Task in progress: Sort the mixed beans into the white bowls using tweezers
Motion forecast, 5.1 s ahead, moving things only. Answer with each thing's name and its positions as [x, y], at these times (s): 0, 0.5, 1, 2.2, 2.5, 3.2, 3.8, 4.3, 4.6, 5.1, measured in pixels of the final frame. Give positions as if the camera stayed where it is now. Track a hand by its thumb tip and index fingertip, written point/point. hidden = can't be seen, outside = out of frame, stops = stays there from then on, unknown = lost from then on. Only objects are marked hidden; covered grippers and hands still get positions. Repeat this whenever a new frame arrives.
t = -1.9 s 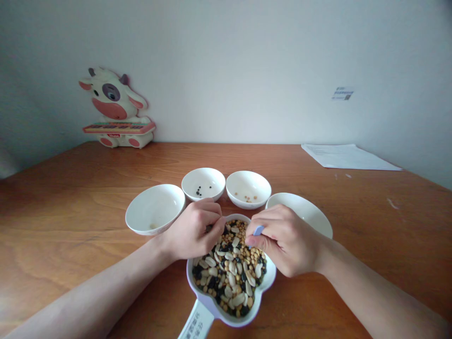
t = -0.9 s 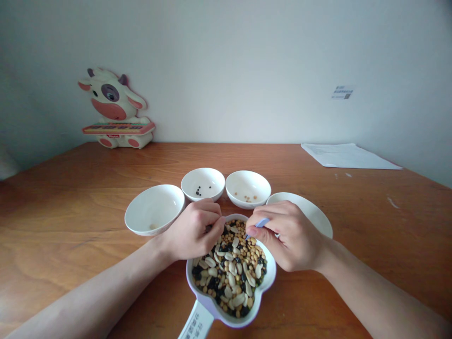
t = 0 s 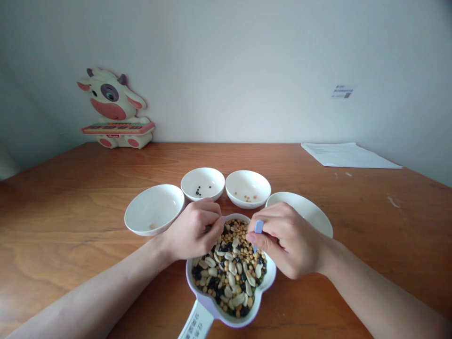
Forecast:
light blue plastic tweezers: [258, 233] [261, 231] [262, 234] [258, 234] [258, 235] [276, 215] [284, 193] [285, 213] [259, 251] [260, 236]
small green mung bean: hidden hidden hidden hidden hidden [262, 240] [281, 217] hidden hidden hidden
left hand: [226, 219]/[217, 240] [226, 219]/[217, 240] [228, 218]/[218, 240] [228, 218]/[217, 239] [227, 219]/[215, 239] [226, 219]/[217, 240] [209, 212]/[222, 246] [215, 211]/[223, 246] [217, 214]/[222, 249] [218, 214]/[221, 248]
right hand: [249, 235]/[264, 253] [252, 232]/[272, 251] [252, 240]/[276, 253] [250, 245]/[278, 253] [251, 245]/[278, 253] [267, 211]/[276, 232] [276, 185]/[299, 203] [275, 209]/[284, 229] [250, 255]/[273, 269] [248, 238]/[273, 254]

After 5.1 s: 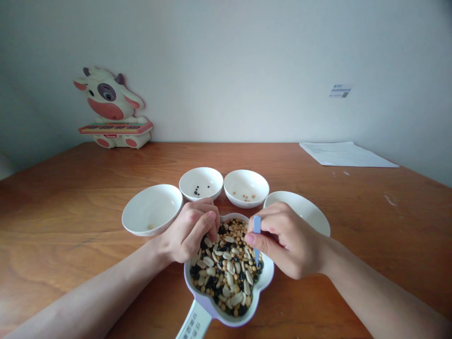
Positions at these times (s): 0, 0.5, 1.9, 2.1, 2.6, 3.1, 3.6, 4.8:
left hand: [215, 214]/[219, 248] [216, 212]/[217, 246] [215, 211]/[216, 241] stops
right hand: [246, 238]/[270, 253] [249, 243]/[276, 255] [246, 246]/[273, 254] stops

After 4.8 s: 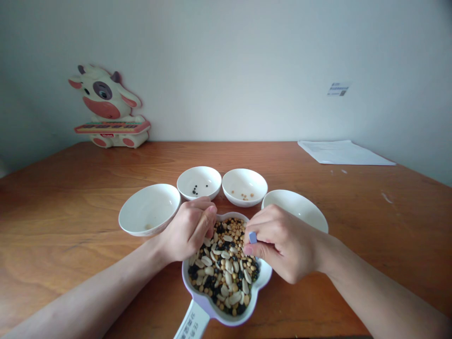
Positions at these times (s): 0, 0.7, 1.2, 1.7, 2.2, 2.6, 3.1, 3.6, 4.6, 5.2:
light blue plastic tweezers: [253, 238] [267, 223] [293, 186] [287, 188] [244, 245] stops
small green mung bean: hidden [252, 246] [268, 205] [278, 212] hidden hidden hidden hidden hidden hidden
right hand: [245, 248]/[269, 260] [256, 224]/[266, 244] [281, 182]/[283, 197] [277, 182]/[298, 206] [238, 247]/[238, 254] [238, 250]/[238, 258] stops

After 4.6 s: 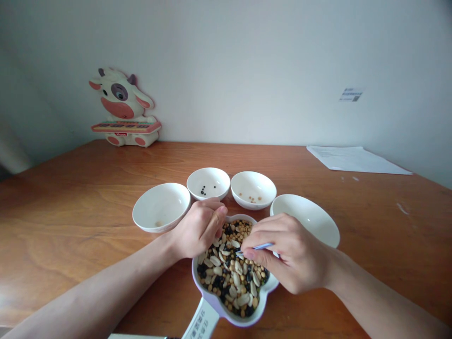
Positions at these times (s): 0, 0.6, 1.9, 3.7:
light blue plastic tweezers: [257, 248] [257, 248] [261, 245] [163, 189]
flat white seed: [240, 255] [239, 256] [241, 254] [159, 207]
left hand: [226, 209]/[220, 240] [225, 209]/[221, 240] [226, 210]/[222, 242] [219, 223]/[227, 228]
right hand: [247, 251]/[247, 261] [249, 252]/[250, 261] [253, 246]/[251, 257] [152, 189]/[167, 205]

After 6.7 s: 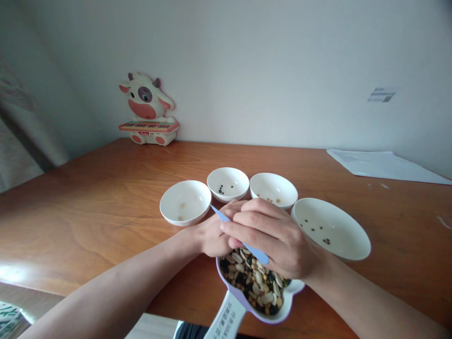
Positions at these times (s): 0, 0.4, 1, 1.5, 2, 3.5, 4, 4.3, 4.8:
light blue plastic tweezers: [241, 235] [305, 224] [263, 255] [259, 246] [264, 242] [267, 226] [258, 235] [257, 237] [262, 233]
left hand: [258, 236]/[247, 239] [245, 203]/[260, 253] [250, 214]/[264, 242] [247, 213]/[260, 238] [248, 208]/[270, 226] [244, 202]/[266, 216] stops
right hand: [237, 238]/[222, 232] [299, 228]/[278, 224] [256, 258]/[250, 262] [254, 248]/[251, 254] [257, 241]/[261, 253] [261, 221]/[268, 242] [253, 233]/[255, 248] [252, 235]/[253, 250] [256, 230]/[253, 243]

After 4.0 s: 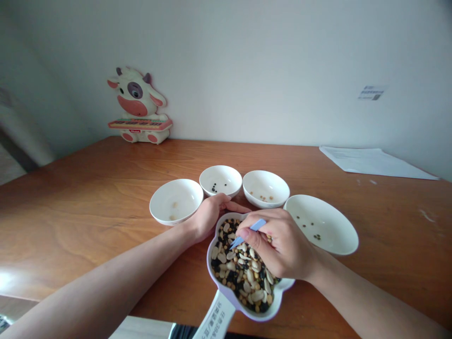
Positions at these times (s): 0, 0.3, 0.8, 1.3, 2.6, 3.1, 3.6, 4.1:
light blue plastic tweezers: [248, 234] [247, 235] [251, 231] [273, 184] [276, 196] [263, 211] [267, 206] [264, 212]
black bean: hidden [230, 249] [229, 245] [240, 185] hidden hidden hidden hidden
left hand: [236, 201]/[258, 215] [235, 199]/[257, 215] [235, 200]/[258, 216] [233, 199]/[256, 214] [243, 212]/[264, 214] [243, 228]/[263, 226] [242, 226]/[260, 233] [243, 232]/[260, 224]
right hand: [243, 231]/[244, 246] [241, 234]/[243, 248] [246, 228]/[243, 242] [270, 180]/[258, 186] [269, 198]/[261, 193] [259, 211]/[248, 206] [263, 209]/[250, 204] [261, 211]/[248, 207]

